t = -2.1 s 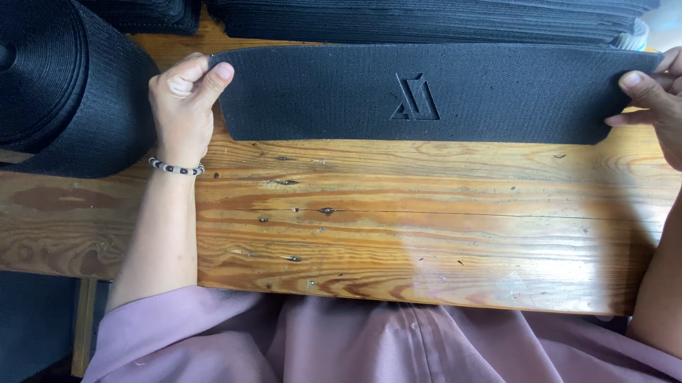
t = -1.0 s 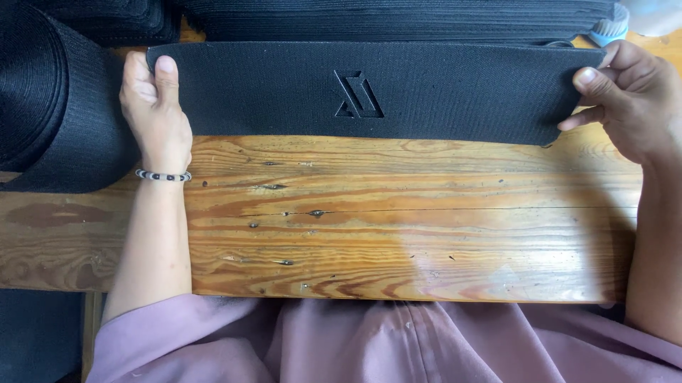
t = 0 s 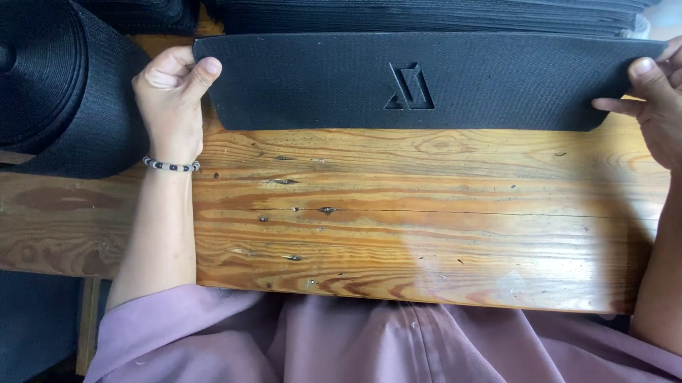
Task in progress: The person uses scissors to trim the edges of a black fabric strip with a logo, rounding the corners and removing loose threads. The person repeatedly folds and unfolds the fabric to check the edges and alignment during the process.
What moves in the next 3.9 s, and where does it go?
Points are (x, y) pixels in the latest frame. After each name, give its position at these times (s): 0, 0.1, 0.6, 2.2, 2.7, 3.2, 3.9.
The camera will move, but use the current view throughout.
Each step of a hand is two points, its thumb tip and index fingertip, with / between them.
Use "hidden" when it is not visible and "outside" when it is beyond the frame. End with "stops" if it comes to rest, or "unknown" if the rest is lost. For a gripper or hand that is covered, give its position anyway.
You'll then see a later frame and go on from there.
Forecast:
black fabric strip with logo: (420, 83) (422, 82) (424, 84) (438, 77) (439, 71) (443, 75) (448, 76)
left hand: (217, 59)/(213, 53) (216, 59)/(213, 53) (221, 59)/(214, 67) (237, 104)/(244, 50) (244, 99)/(251, 78) (244, 100)/(256, 72) (248, 96)/(262, 72)
right hand: (638, 67)/(656, 66) (640, 67)/(657, 66) (642, 65)/(657, 62) (658, 58)/(656, 44) unknown

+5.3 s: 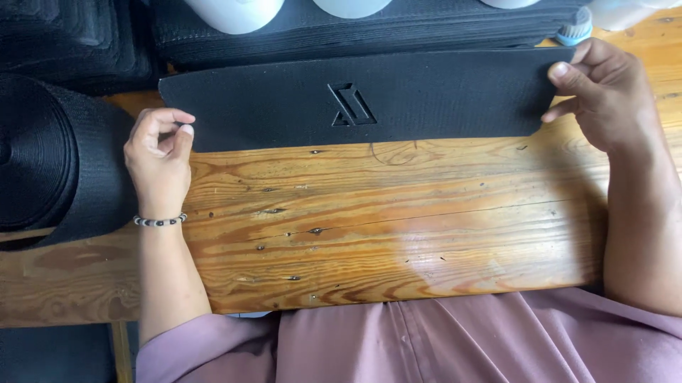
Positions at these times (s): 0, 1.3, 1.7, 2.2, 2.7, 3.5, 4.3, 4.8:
black fabric strip with logo: (361, 101) (362, 109) (366, 106) (384, 100) (385, 104) (384, 104) (386, 107) (372, 110)
left hand: (184, 128)/(191, 123) (182, 142)/(191, 134) (185, 138)/(191, 131) (182, 128)/(171, 109) (184, 127)/(178, 116) (178, 126)/(176, 120) (179, 125)/(177, 122) (168, 122)/(170, 119)
right hand: (552, 71)/(562, 73) (547, 70)/(563, 75) (558, 66)/(571, 70) (587, 51)/(604, 59) (587, 54)/(605, 55) (588, 54)/(603, 51) (585, 56)/(605, 54) (568, 64)/(585, 63)

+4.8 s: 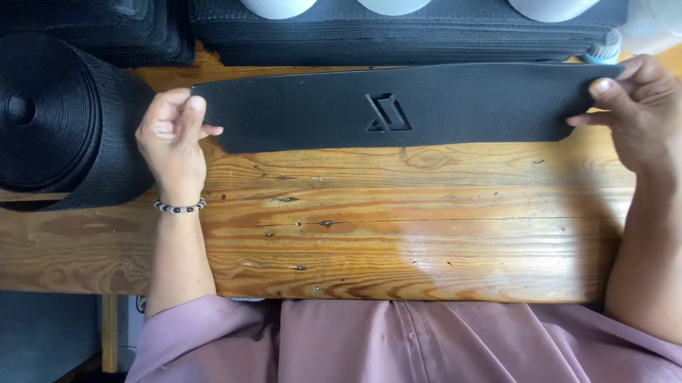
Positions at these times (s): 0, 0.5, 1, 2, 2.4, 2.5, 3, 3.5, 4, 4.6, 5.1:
black fabric strip with logo: (399, 107) (378, 113) (378, 114) (373, 116) (371, 116) (372, 118) (381, 135) (342, 165) (346, 156) (352, 145) (350, 144)
left hand: (195, 98)/(197, 96) (182, 95)/(183, 98) (183, 97)/(184, 98) (183, 100)/(178, 100) (182, 100)/(178, 100) (183, 101)/(179, 100) (203, 118)/(177, 96) (443, 139)/(447, 97) (483, 113)/(459, 116) (471, 101)/(446, 100) (461, 95)/(439, 93)
right hand: (596, 82)/(613, 83) (570, 93)/(584, 94) (568, 93)/(583, 96) (565, 95)/(577, 99) (562, 97)/(577, 102) (563, 98)/(577, 102) (565, 105)/(583, 112) (508, 135)/(533, 143) (501, 125)/(505, 125) (495, 162)/(522, 175) (496, 159)/(524, 179)

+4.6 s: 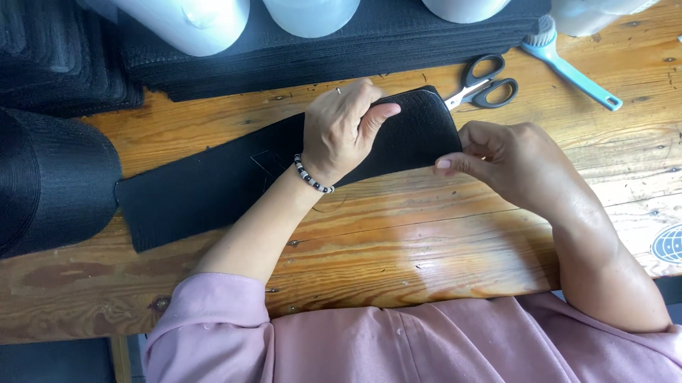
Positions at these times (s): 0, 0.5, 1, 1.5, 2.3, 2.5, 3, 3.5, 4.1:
left hand: (394, 110)/(376, 109) (385, 104)/(371, 103) (389, 99)/(376, 101) (396, 103)/(379, 104) (410, 123)/(398, 118) (411, 121)/(397, 122) (415, 121)/(397, 127) (409, 121)/(403, 120) (406, 122)/(402, 122)
right hand: (440, 162)/(468, 171) (439, 159)/(469, 175) (445, 154)/(439, 178) (442, 157)/(442, 181) (449, 133)/(467, 153) (446, 131)/(464, 150) (444, 121)/(450, 136) stops

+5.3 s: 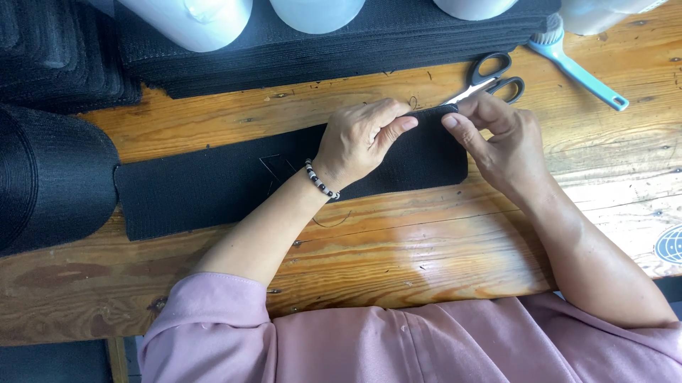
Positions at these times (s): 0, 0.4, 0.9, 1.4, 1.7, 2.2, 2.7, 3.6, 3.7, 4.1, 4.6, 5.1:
black-handled scissors: (473, 90) (473, 90) (479, 89) (498, 92) (499, 93) (487, 113) (479, 119) (473, 119) (473, 119) (478, 119) stops
right hand: (448, 116)/(451, 123) (457, 116)/(454, 111) (514, 98)/(496, 67) (524, 116)/(528, 95) (516, 133)/(522, 96) (518, 155)/(503, 141) (488, 171)/(507, 142) (483, 171)/(502, 150) (482, 172)/(502, 149) (494, 165)/(503, 152) (485, 173)/(507, 149) (486, 175)/(510, 145)

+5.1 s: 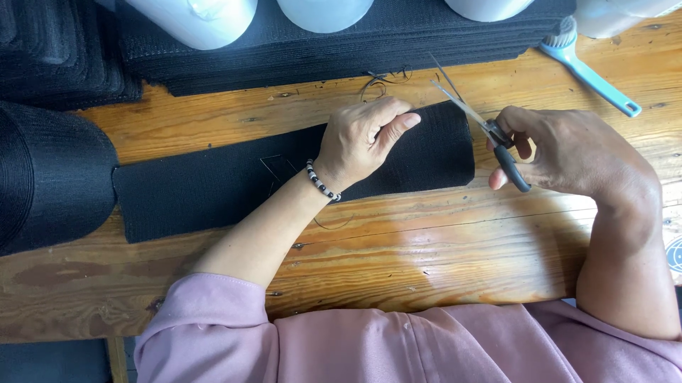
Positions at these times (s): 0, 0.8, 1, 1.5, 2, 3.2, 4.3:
black fabric strip with logo: (299, 170) (300, 171) (299, 171) (299, 170) (302, 173) (308, 166) (373, 142)
black-handled scissors: (486, 126) (484, 125) (483, 126) (505, 113) (521, 101) (500, 90) (453, 68)
left hand: (414, 117)/(405, 120) (414, 119)/(408, 121) (414, 119)/(407, 121) (413, 120)/(407, 120) (424, 115)/(414, 107) (449, 118)/(440, 113) (218, 160)/(207, 130)
right hand: (491, 181)/(516, 151) (490, 183)/(515, 156) (489, 184)/(514, 155) (521, 158)/(527, 147) (499, 162)/(501, 138) (531, 97)/(532, 75) (560, 93)/(547, 94)

